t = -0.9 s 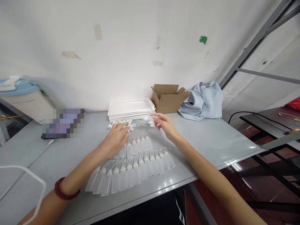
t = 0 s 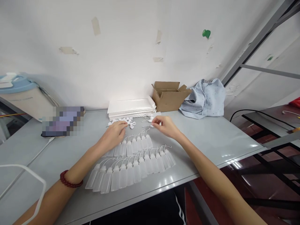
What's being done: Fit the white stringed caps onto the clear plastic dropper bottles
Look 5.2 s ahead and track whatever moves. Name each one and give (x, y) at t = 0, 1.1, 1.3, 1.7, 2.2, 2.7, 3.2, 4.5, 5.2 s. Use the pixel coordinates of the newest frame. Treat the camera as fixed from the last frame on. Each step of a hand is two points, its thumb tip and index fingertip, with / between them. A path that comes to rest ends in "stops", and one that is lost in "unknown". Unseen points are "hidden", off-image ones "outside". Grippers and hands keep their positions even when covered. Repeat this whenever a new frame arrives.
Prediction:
clear plastic dropper bottle: (150, 142) (148, 136) (146, 141) (144, 143) (140, 139) (140, 136) (141, 139) (143, 139) (143, 136)
left hand: (125, 128)/(130, 128) (135, 139)/(135, 137) (136, 139)/(138, 137) (136, 142)/(137, 142) (136, 139)/(136, 143) (133, 135)/(136, 140) (135, 140)/(135, 147) (136, 140)/(139, 142) (136, 138)/(137, 138)
right hand: (153, 124)/(152, 126) (149, 138)/(148, 138) (147, 141)/(145, 144) (144, 141)/(143, 147) (142, 132)/(139, 140) (144, 131)/(140, 135) (143, 131)/(141, 137) (143, 129)/(145, 136) (139, 137)/(141, 136)

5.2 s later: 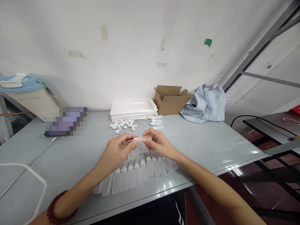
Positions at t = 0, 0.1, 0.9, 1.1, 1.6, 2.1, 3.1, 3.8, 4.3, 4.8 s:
clear plastic dropper bottle: (145, 139) (145, 139) (143, 143) (143, 143) (142, 145) (144, 144) (159, 120) stops
small white cap: (137, 139) (137, 141) (138, 145) (139, 145) (138, 147) (140, 146) (154, 120) (154, 120) hidden hidden
small white cap: hidden hidden hidden hidden hidden hidden (119, 131) (119, 131) (121, 131) (122, 124)
left hand: (139, 141)/(139, 140) (139, 141)/(140, 142) (138, 147)/(140, 146) (140, 144)/(139, 150) (139, 149)/(136, 154) (140, 147)/(137, 155) (118, 133)/(121, 129) (119, 133)/(122, 133) (118, 133)/(123, 132) (123, 127)/(123, 125)
right hand: (142, 139)/(143, 139) (142, 141)/(142, 139) (143, 135)/(151, 142) (143, 137)/(146, 142) (144, 135)/(149, 143) (144, 136)/(146, 142) (160, 121)/(159, 119) (160, 119)/(160, 118) (146, 144)/(150, 145) (146, 141)/(151, 144)

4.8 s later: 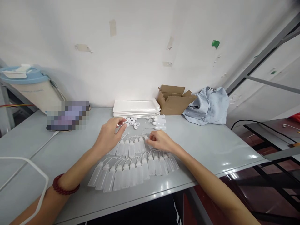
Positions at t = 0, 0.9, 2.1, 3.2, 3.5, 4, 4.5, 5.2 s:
small white cap: (126, 122) (139, 135) (139, 137) (138, 139) (139, 139) stops
left hand: (126, 124)/(127, 123) (140, 135)/(140, 135) (142, 137)/(141, 139) (141, 141)/(141, 141) (142, 138)/(142, 142) (141, 143)/(139, 150) (142, 144)/(142, 147) (137, 140)/(139, 139)
right hand: (148, 140)/(154, 143) (147, 135)/(144, 143) (147, 133)/(146, 136) (147, 134)/(150, 142) (146, 138)/(145, 138) (148, 135)/(151, 143) (149, 132)/(153, 142) (149, 129)/(152, 138)

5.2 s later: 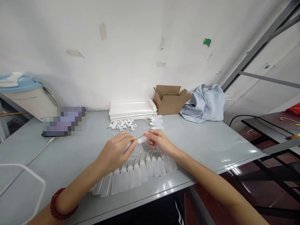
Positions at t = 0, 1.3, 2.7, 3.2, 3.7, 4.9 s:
clear plastic dropper bottle: (142, 139) (161, 131) stops
clear plastic dropper bottle: hidden (139, 148) (140, 140) (141, 143) (142, 141) (143, 144)
small white cap: (137, 141) (154, 129) hidden hidden hidden hidden
small white cap: hidden hidden (133, 139) (135, 143) (135, 141) (137, 144)
left hand: (133, 142)/(135, 141) (122, 131)/(125, 131) (136, 140)/(136, 138) (137, 143)/(138, 145) (138, 139)/(137, 147) (139, 145)/(138, 146)
right hand: (145, 131)/(148, 139) (143, 143)/(140, 143) (141, 141)/(142, 140) (142, 139)/(142, 141) (143, 137)/(145, 138) (142, 141)/(143, 141)

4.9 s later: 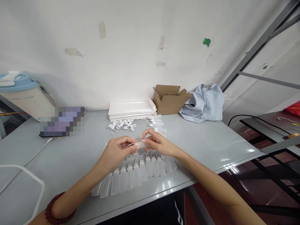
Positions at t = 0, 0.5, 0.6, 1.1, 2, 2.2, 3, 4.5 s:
left hand: (139, 146)/(138, 146) (140, 143)/(138, 153) (140, 144)/(138, 153) (139, 143)/(138, 154) (140, 145)/(138, 153) (139, 145)/(138, 153) (138, 144)/(137, 155) (138, 148)/(134, 154)

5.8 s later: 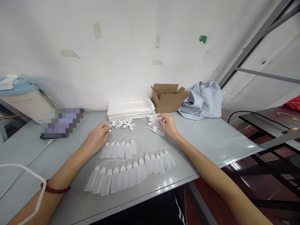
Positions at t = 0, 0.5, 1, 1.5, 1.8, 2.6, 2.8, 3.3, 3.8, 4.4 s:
clear plastic dropper bottle: (134, 148) (134, 148) (136, 143) (141, 133) (136, 138) (139, 140) (139, 141) stops
small white cap: (110, 131) (110, 126) (122, 130) (126, 136) (129, 134) (131, 138) (132, 138) (133, 141) stops
left hand: (110, 131)/(112, 130) (113, 129)/(114, 125) (126, 133)/(124, 132) (127, 135)/(127, 134) (129, 134)/(129, 132) (132, 137)/(133, 137) (133, 137)/(133, 143) (133, 139)/(134, 144) (133, 137)/(132, 147) (135, 143)/(136, 144)
right hand: (158, 120)/(157, 118) (141, 144)/(134, 146) (137, 147)/(133, 149) (141, 138)/(142, 137) (139, 142)/(141, 141) (140, 139)/(143, 139) (140, 139)/(143, 139) (141, 139)/(143, 140) (141, 139)/(143, 139) (141, 135)/(145, 138)

